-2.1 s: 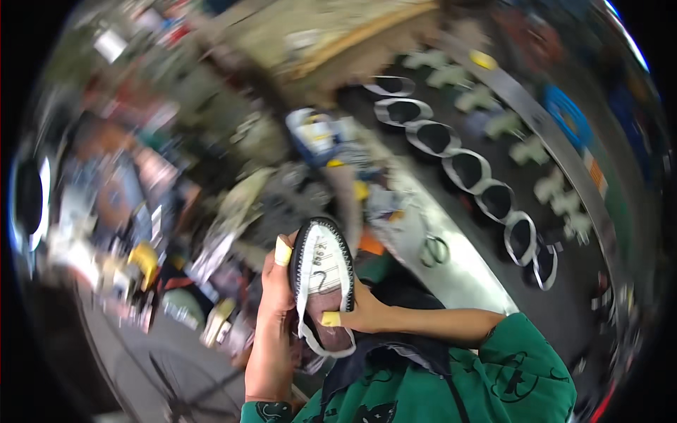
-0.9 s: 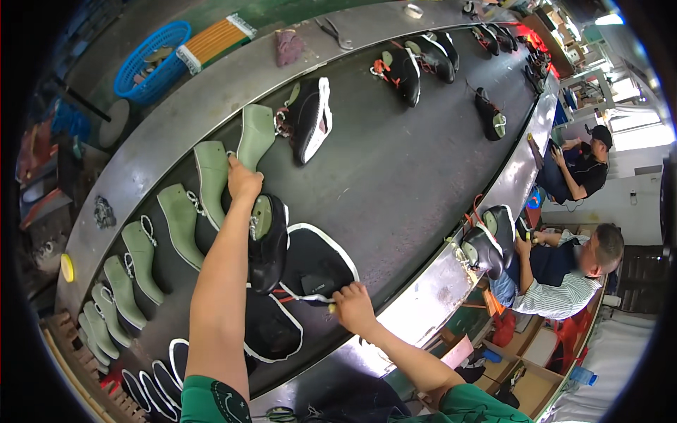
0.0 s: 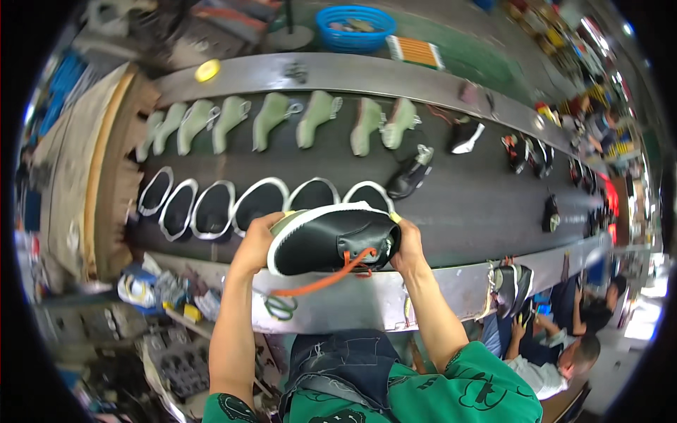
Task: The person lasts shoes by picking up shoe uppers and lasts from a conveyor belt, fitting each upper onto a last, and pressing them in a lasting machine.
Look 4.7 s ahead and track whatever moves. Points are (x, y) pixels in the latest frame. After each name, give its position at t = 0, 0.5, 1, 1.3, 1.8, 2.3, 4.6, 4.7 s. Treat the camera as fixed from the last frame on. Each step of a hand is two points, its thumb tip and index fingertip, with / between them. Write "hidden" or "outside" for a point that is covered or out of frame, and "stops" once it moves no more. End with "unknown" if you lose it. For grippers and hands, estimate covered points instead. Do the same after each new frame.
black orange-laced shoe on a last: outside outside outside outside outside outside (454, 105) (453, 99)
black shoe upper with orange laces: (333, 239) (218, 333) outside outside outside outside hidden hidden
green shoe last: (288, 222) (255, 358) outside outside outside outside hidden hidden
black shoe upper with brown laces: (368, 198) (368, 198) hidden hidden hidden hidden (396, 195) (393, 192)
left hand: (292, 230)/(296, 219) (166, 339)/(171, 333) outside outside outside outside (443, 105)/(438, 97) (442, 101)/(437, 94)
right hand: (393, 214)/(380, 213) (273, 318)/(267, 318) outside outside outside outside (420, 215)/(421, 211) (415, 210)/(417, 206)

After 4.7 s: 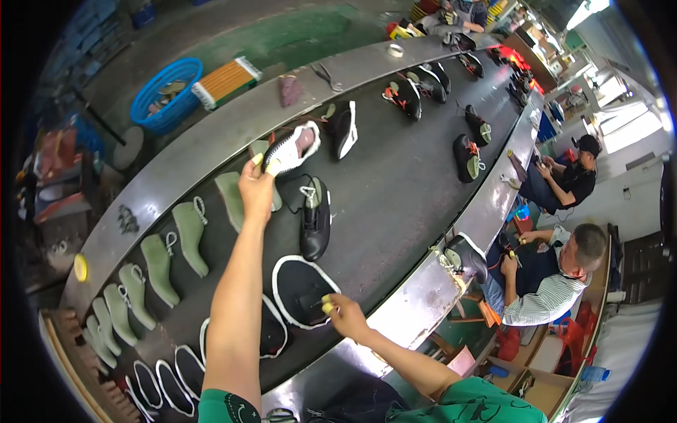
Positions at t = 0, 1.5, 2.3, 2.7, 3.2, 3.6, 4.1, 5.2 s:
black orange-laced shoe on a last: (291, 148) (331, 134) stops
black shoe upper with brown laces: (305, 292) (360, 386) (280, 416) outside outside (289, 406) outside outside
green shoe last: (267, 174) (244, 291) hidden hidden (318, 420) (334, 397) hidden outside
left hand: (277, 168)/(269, 160) (230, 314)/(227, 302) (222, 418)/(217, 405) outside outside (235, 416)/(227, 406) outside outside
right hand: (335, 306)/(334, 298) (340, 366)/(338, 358) (308, 372)/(297, 373) (309, 393)/(298, 395) (305, 380)/(296, 384) (314, 357)/(305, 357) (535, 202)/(542, 201) outside

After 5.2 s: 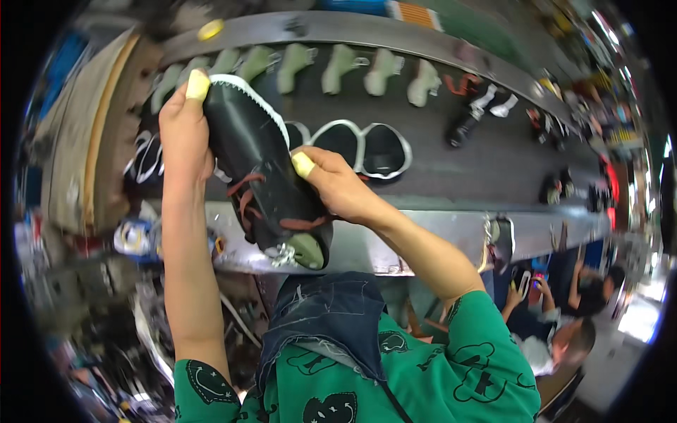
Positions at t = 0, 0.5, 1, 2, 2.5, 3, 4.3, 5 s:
black shoe upper with orange laces: hidden (194, 415) hidden hidden hidden outside (476, 78) (476, 78)
black shoe upper with brown laces: (259, 164) (155, 361) outside (175, 417) stops
green shoe last: (300, 250) (169, 395) outside outside outside outside hidden hidden
black shoe upper with orange laces: (383, 152) (383, 152) hidden hidden hidden hidden (424, 115) (418, 150)
green shoe last: (423, 82) (423, 82) hidden hidden hidden hidden (456, 60) (418, 75)
left hand: (199, 76)/(216, 78) (117, 346)/(124, 339) (188, 421)/(191, 414) (197, 412)/(193, 405) (269, 388)/(262, 385) outside (431, 74)/(420, 61) (376, 90)/(370, 78)
right hand: (297, 158)/(287, 167) (159, 324)/(165, 323) (179, 391)/(183, 391) (178, 392)/(183, 394) (188, 378)/(191, 379) (192, 382)/(191, 378) (410, 124)/(410, 121) (398, 183)/(397, 176)

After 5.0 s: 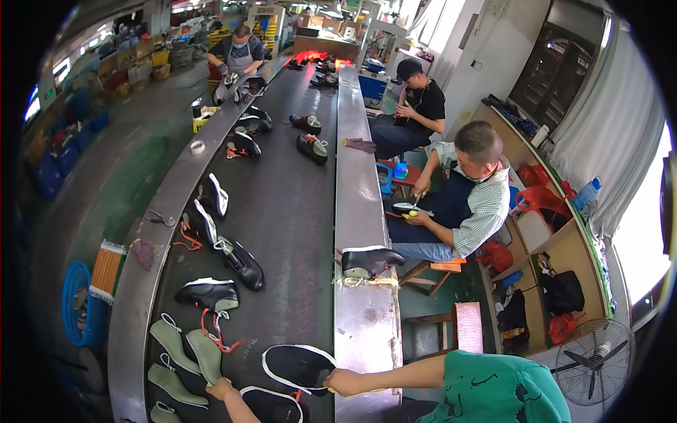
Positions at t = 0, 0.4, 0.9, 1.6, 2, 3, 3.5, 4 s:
black shoe upper with orange laces: (299, 368) (296, 365) outside hidden hidden hidden hidden hidden
green shoe last: (206, 354) (211, 357) (269, 422) outside outside outside outside outside
left hand: (222, 379)/(208, 380) (220, 387)/(202, 381) outside unknown
right hand: (337, 387)/(328, 386) (330, 387)/(323, 384) outside outside unknown

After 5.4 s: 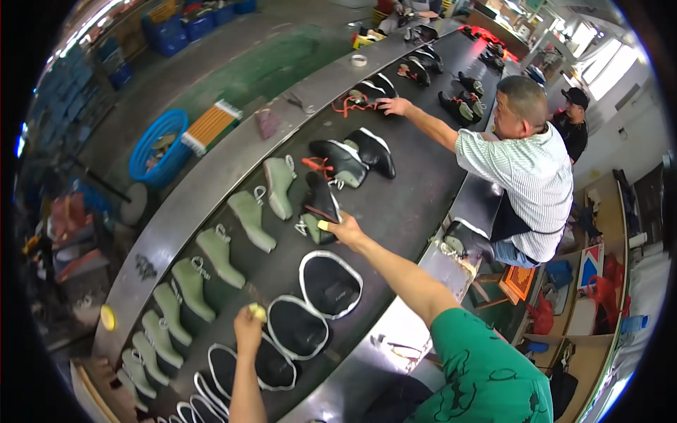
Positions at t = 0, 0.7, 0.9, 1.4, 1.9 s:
black shoe upper with brown laces: (320, 201) (314, 179) stops
black shoe upper with black laces: (330, 283) (346, 284) (345, 298) (316, 356) outside
green shoe last: (279, 185) (274, 208) (278, 262) (306, 370) outside
left hand: (258, 314)/(260, 310) (275, 237)/(255, 233) (283, 284)/(267, 276) (293, 386)/(284, 366) outside
right hand: (323, 224)/(329, 218) (355, 320)/(353, 313) (356, 335)/(356, 328) (349, 334)/(343, 336) outside

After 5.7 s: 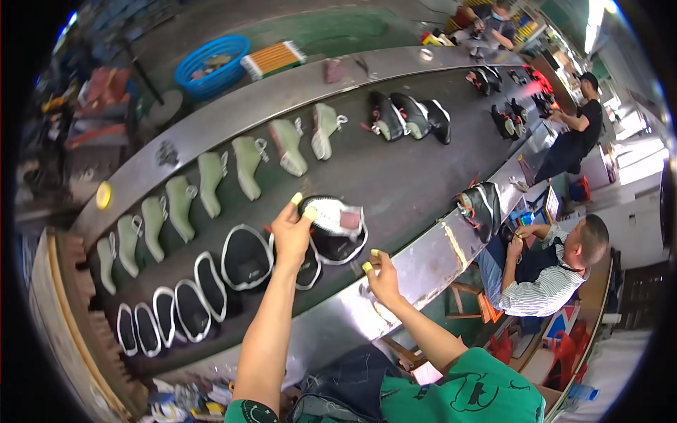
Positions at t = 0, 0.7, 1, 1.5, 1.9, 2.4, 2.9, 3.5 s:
black shoe upper with orange laces: (333, 219) (368, 113) (368, 113) (368, 113) (368, 113) (368, 113) hidden hidden
black shoe upper with brown laces: (341, 244) (327, 217) (334, 208) (351, 221) (304, 239) (249, 363) outside outside
green shoe last: (324, 129) (305, 113) (269, 148) (279, 171) (282, 233) (298, 344) outside outside
left hand: (306, 214)/(295, 200) (306, 130)/(293, 122) (280, 167)/(270, 157) (271, 195)/(259, 190) (264, 265)/(261, 250) (212, 393)/(212, 386) outside outside
right hand: (359, 269)/(368, 254) (348, 245)/(347, 238) (341, 246)/(342, 245) (344, 254)/(347, 242) (356, 226)/(346, 222) (286, 341)/(276, 345) outside outside

